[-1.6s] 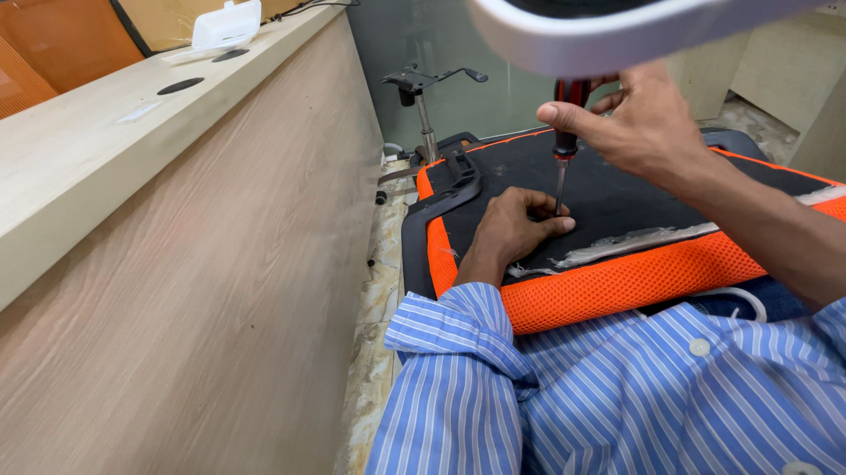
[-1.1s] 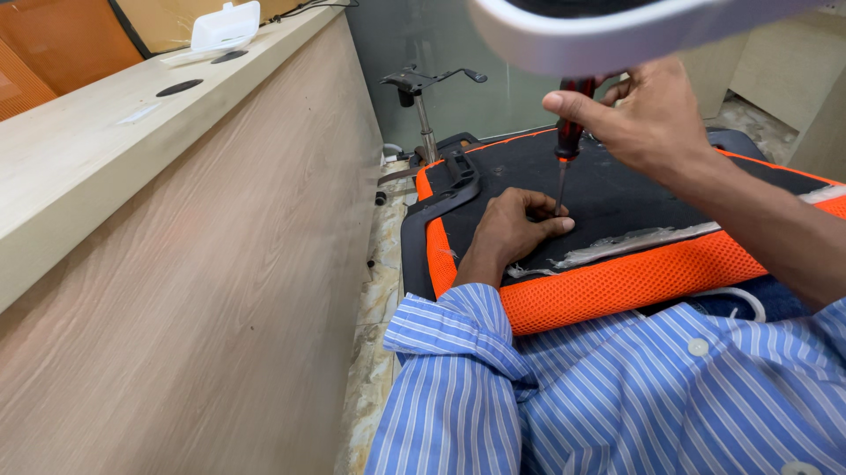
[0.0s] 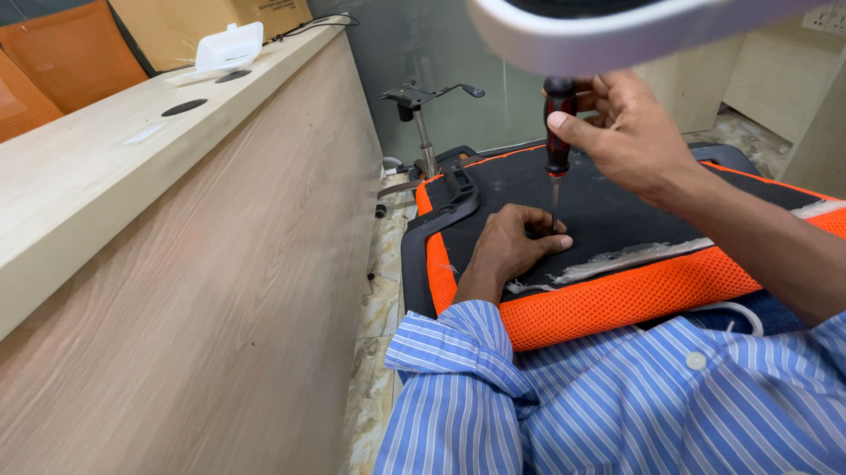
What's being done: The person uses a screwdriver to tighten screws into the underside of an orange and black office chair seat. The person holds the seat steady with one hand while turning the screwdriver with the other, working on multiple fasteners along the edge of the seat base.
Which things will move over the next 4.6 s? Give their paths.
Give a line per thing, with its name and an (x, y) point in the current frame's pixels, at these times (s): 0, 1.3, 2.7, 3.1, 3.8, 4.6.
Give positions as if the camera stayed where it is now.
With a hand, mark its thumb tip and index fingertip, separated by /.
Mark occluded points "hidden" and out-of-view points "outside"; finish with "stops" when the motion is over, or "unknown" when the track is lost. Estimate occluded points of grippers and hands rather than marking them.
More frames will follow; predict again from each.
left hand: (568, 245)/(559, 233) (571, 243)/(551, 234) (556, 223)/(563, 216) (563, 232)/(559, 222) (570, 223)/(578, 216) (575, 227)/(568, 215)
right hand: (551, 123)/(559, 85) (540, 138)/(565, 110) (542, 123)/(559, 81) (537, 133)/(564, 102) (541, 119)/(547, 95) (552, 116)/(555, 102)

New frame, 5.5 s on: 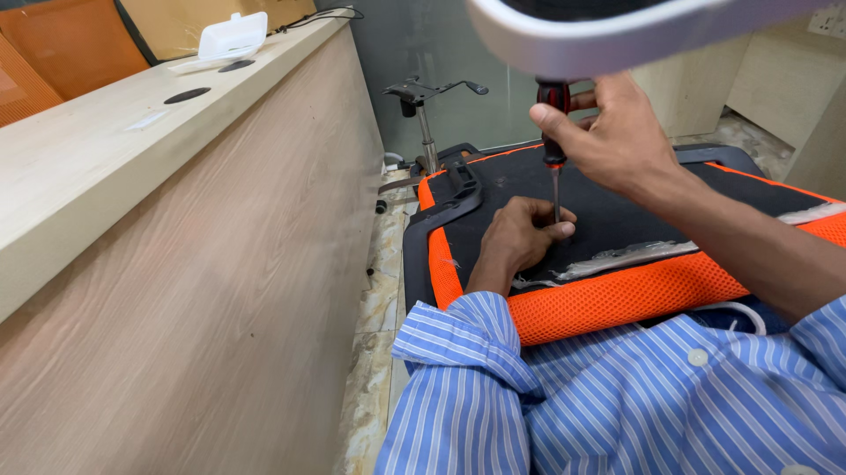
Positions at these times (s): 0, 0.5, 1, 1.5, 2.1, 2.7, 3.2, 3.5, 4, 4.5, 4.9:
left hand: (574, 230)/(568, 221) (580, 235)/(556, 233) (568, 233)/(563, 227) (570, 225)/(574, 218) (572, 228)/(567, 219) (573, 225)/(566, 214) (580, 233)/(553, 231) (572, 228)/(569, 222) (575, 229)/(572, 219) (578, 236)/(554, 228) (574, 231)/(561, 225)
right hand: (538, 113)/(565, 67) (540, 119)/(570, 76) (544, 109)/(577, 74) (551, 108)/(578, 82) (558, 107)/(556, 109) (557, 100)/(570, 83) (556, 115)/(575, 86) (546, 110)/(572, 91) (565, 101)/(572, 97) (556, 101)/(563, 96) (559, 104)/(560, 103)

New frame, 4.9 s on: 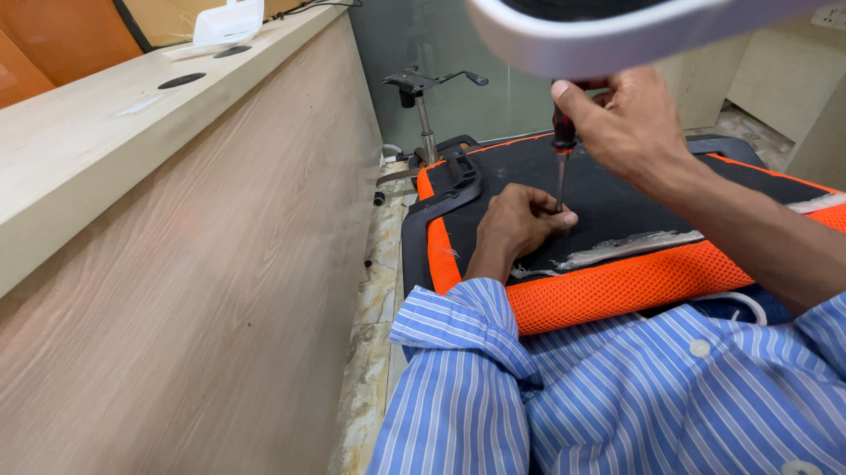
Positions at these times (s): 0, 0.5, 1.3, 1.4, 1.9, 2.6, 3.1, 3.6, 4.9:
right hand: (560, 91)/(561, 90) (552, 91)/(558, 91) (555, 98)/(561, 93) (559, 90)/(559, 95) (557, 91)/(557, 90) (543, 108)/(569, 88) (563, 92)/(568, 92) (567, 91)/(568, 113) (538, 128)/(563, 105)

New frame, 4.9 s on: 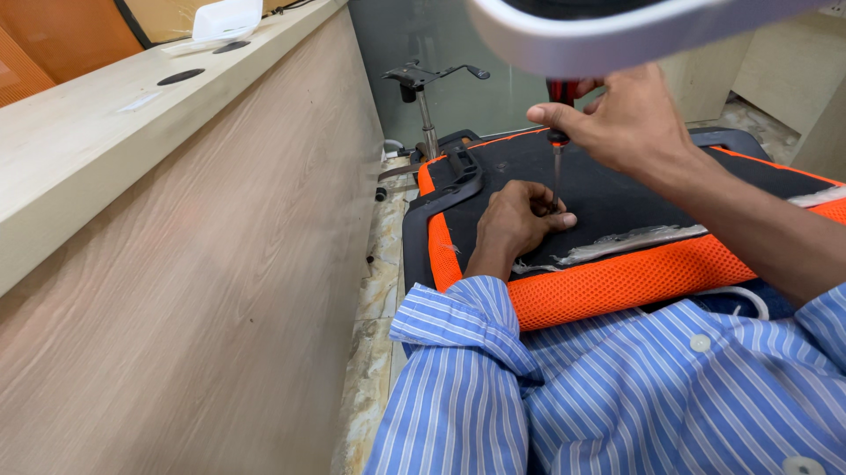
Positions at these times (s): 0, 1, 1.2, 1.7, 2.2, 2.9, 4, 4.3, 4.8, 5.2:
red and black screwdriver: (559, 133) (565, 124) (569, 121) (588, 113) (609, 114) (659, 135) hidden hidden hidden (657, 139)
left hand: (573, 222)/(560, 214) (577, 210)/(564, 215) (575, 211)/(567, 217) (564, 201)/(566, 210) (543, 179)/(557, 184) (614, 216)/(597, 201) (501, 180)/(469, 170) (484, 184)/(457, 196) (483, 184)/(452, 197) (484, 194)/(450, 200)
right hand: (541, 120)/(567, 96) (568, 89)/(574, 85) (577, 84)/(574, 81) (601, 77)/(602, 83) (623, 71)/(635, 63) (727, 101)/(734, 100) (717, 106)/(714, 110) (715, 102)/(711, 109) (700, 105)/(691, 114) (690, 104)/(677, 117)

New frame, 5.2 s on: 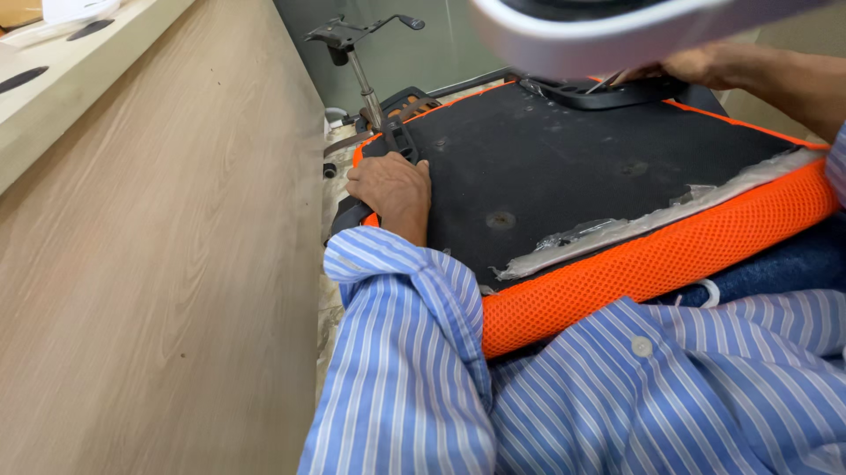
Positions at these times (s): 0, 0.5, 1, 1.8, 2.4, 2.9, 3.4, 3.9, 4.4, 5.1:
red and black screwdriver: (605, 82) (626, 71) (557, 82) (452, 100) (442, 106) (438, 98) (418, 77) (411, 73) (418, 66) (427, 79)
orange and black office chair seat: (568, 179) (580, 186) (571, 179) (551, 215) stops
left hand: (427, 165)/(391, 176) (428, 182)/(384, 181) (431, 157)/(391, 156) (423, 174)/(417, 164) (429, 164)/(428, 159) (445, 152)/(442, 151) (449, 151)/(448, 149) (453, 154)/(446, 151) (450, 155)/(438, 150) (445, 156)/(435, 150)
right hand: (636, 39)/(624, 54) (642, 32)/(625, 57) (626, 40)/(616, 51) (447, 86)/(452, 79) (434, 113)/(443, 105) (425, 113)/(447, 106) (405, 81)/(415, 40) (402, 90)/(399, 34) (407, 83)/(409, 22) (411, 80)/(426, 38)

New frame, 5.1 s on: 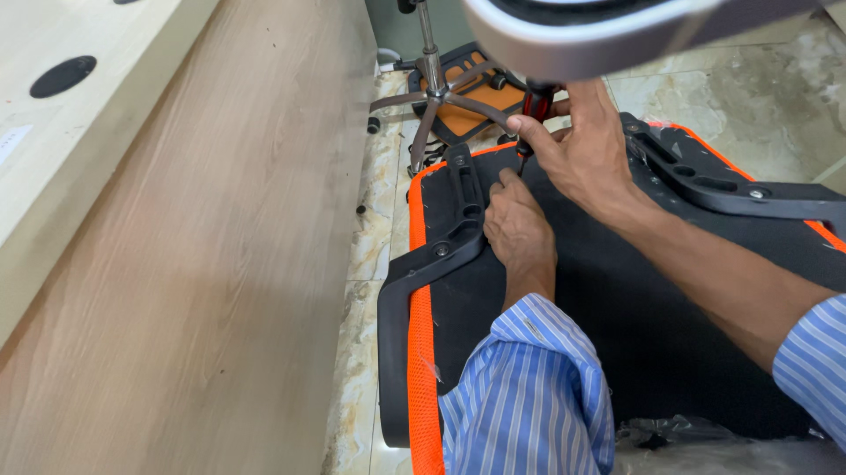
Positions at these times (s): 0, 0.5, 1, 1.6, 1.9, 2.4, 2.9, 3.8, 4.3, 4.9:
red and black screwdriver: (531, 124) (530, 133) (521, 137) (512, 136) (510, 131) (519, 127) (521, 129) (539, 120) stops
right hand: (511, 124)/(542, 71) (508, 128)/(535, 98) (507, 122)/(523, 109) (502, 117)/(514, 115) (497, 111)/(512, 89) (503, 118)/(527, 92) (506, 113)/(526, 81) (516, 128)/(551, 67) (528, 124)/(554, 69) (529, 121)/(554, 69)

